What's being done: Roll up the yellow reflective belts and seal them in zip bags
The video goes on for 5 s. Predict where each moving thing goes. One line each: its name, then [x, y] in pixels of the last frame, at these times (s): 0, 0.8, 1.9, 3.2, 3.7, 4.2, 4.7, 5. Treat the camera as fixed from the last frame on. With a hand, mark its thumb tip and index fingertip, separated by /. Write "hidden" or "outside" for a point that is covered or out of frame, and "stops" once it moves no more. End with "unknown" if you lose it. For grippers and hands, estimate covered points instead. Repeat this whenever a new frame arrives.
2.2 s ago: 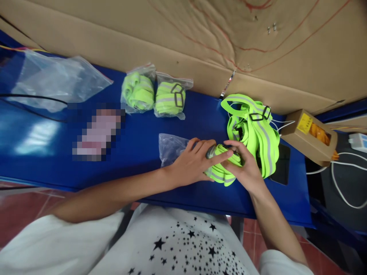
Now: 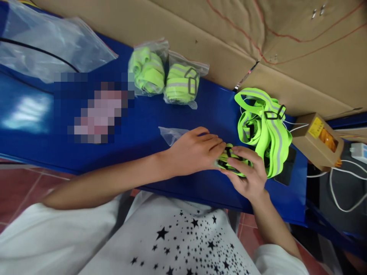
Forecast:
rolled yellow reflective belt: [229, 160] [221, 152] [212, 153] [233, 169] [232, 161] [217, 166] [215, 161] [210, 162]
clear zip bag: [177, 138] [178, 129] [200, 148] [220, 166] [208, 174] [190, 183] [199, 184] [199, 186]
left hand: [225, 160]/[222, 147] [218, 153]/[222, 136] [200, 169]/[218, 132] [228, 184]/[223, 163] [246, 177]/[244, 131] [218, 178]/[225, 143] [225, 176]/[223, 136] [221, 160]/[217, 133]
right hand: [221, 168]/[227, 159] [222, 166]/[222, 151] [220, 153]/[224, 139] [227, 174]/[241, 157] [242, 162]/[246, 154] [223, 168]/[222, 161] [231, 174]/[229, 157] [223, 178]/[227, 159]

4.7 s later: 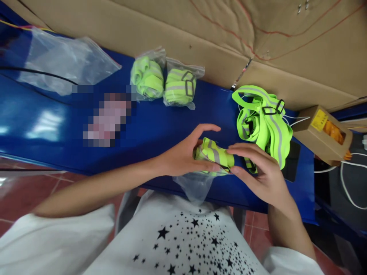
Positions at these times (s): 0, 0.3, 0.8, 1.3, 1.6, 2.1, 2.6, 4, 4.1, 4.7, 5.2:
rolled yellow reflective belt: [213, 157] [209, 158] [212, 156] [203, 161] [208, 153] [205, 156] [201, 161] [204, 156] [204, 155] [205, 160] [207, 165]
clear zip bag: [198, 179] [198, 181] [205, 176] [201, 168] [208, 159] [209, 155] [209, 156] [209, 149] [209, 149] [210, 153] [211, 158]
left hand: [222, 169]/[220, 132] [219, 154]/[215, 129] [222, 163]/[223, 129] [226, 168]/[230, 128] [219, 163]/[225, 141] [222, 164]/[227, 143] [223, 155]/[227, 145] [213, 128]/[219, 128] [213, 127]/[219, 128] [214, 134]/[222, 134] [217, 140]/[225, 141]
right hand: [229, 168]/[226, 151] [222, 173]/[225, 154] [222, 181]/[225, 149] [221, 170]/[217, 171] [230, 159]/[222, 149] [223, 174]/[223, 164] [234, 168]/[238, 165] [239, 142]/[240, 142] [240, 141]/[242, 144] [237, 144]/[239, 147] [233, 145]/[235, 147]

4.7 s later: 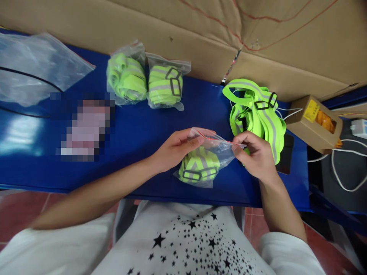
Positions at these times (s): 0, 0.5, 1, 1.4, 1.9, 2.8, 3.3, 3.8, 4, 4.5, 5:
rolled yellow reflective belt: [200, 167] [203, 170] [208, 174] [210, 176] [211, 179] [213, 184] [208, 185] [195, 194] [195, 193] [194, 196] [192, 194]
clear zip bag: [204, 158] [207, 163] [210, 167] [212, 170] [212, 174] [214, 180] [214, 179] [204, 193] [205, 192] [202, 194] [198, 192]
left hand: [207, 138]/[215, 138] [210, 145]/[219, 144] [217, 161]/[223, 141] [220, 166]/[225, 141] [219, 171]/[225, 139] [224, 180]/[231, 153] [222, 170]/[224, 168] [220, 180]/[221, 190] [222, 178]/[220, 178] [222, 181]/[221, 185] [221, 175]/[215, 179]
right hand: [232, 146]/[234, 149] [228, 147]/[230, 149] [225, 149]/[225, 150] [222, 152]/[223, 152] [221, 154]/[221, 155] [215, 158]/[216, 159] [227, 164]/[222, 160] [226, 178]/[224, 176] [223, 176]/[223, 175] [224, 183]/[223, 181] [220, 175]/[220, 172]

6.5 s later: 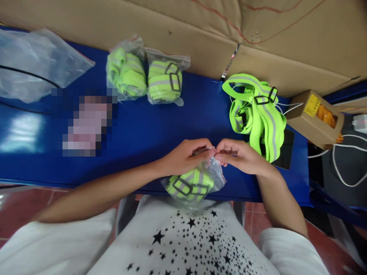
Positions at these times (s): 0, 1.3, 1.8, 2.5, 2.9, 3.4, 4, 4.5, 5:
rolled yellow reflective belt: [190, 184] [150, 76] [178, 74] [178, 74] [178, 74] [178, 74] hidden hidden hidden
loose yellow reflective belt with black buckle: [261, 113] [261, 113] [261, 113] [258, 125] [256, 124] [347, 100] [288, 15] [171, 75] [179, 103]
left hand: [217, 154]/[213, 158] outside/[133, 26] [68, 41]/[60, 8] outside [132, 88]/[134, 80] [244, 127]/[264, 42] unknown
right hand: [215, 159]/[217, 157] [211, 150]/[207, 152] [212, 154]/[206, 156] [263, 123]/[260, 118] [259, 118]/[267, 105] unknown

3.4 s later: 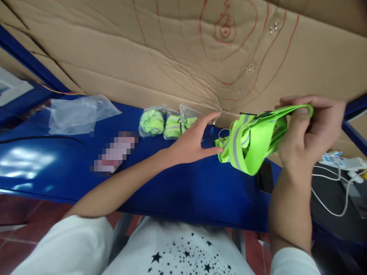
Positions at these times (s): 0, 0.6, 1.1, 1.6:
loose yellow reflective belt with black buckle: [255, 137] [229, 111] [183, 125] [187, 139]
left hand: [222, 151]/[223, 117] [197, 98]/[201, 103] [188, 99]/[187, 89] [202, 145]/[204, 137]
right hand: [304, 107]/[294, 102] [245, 137]/[238, 126] [199, 157]/[190, 149] [197, 154]/[194, 155]

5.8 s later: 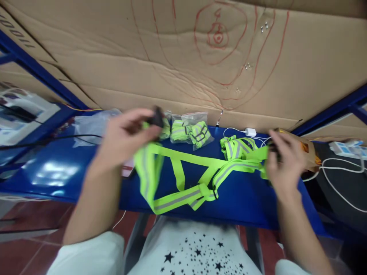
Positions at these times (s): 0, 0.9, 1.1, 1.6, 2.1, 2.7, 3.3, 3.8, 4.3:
loose yellow reflective belt with black buckle: [198, 176] [204, 163] [203, 161] [215, 151] [205, 143] [204, 153] [210, 148] [211, 149] [204, 147]
left hand: [177, 139]/[175, 127] [226, 128]/[225, 94] [225, 104]/[218, 83] [237, 116]/[233, 114] [224, 107]/[218, 104] [227, 131]/[225, 119] [236, 139]/[237, 126] [232, 148]/[237, 135] [232, 123]/[235, 117]
right hand: [272, 151]/[271, 131] [224, 152]/[236, 96] [226, 135]/[225, 102] [249, 98]/[230, 97] [226, 112]/[216, 104] [219, 126]/[217, 100] [230, 111]/[227, 99] [231, 109]/[232, 116] [225, 117]/[230, 90]

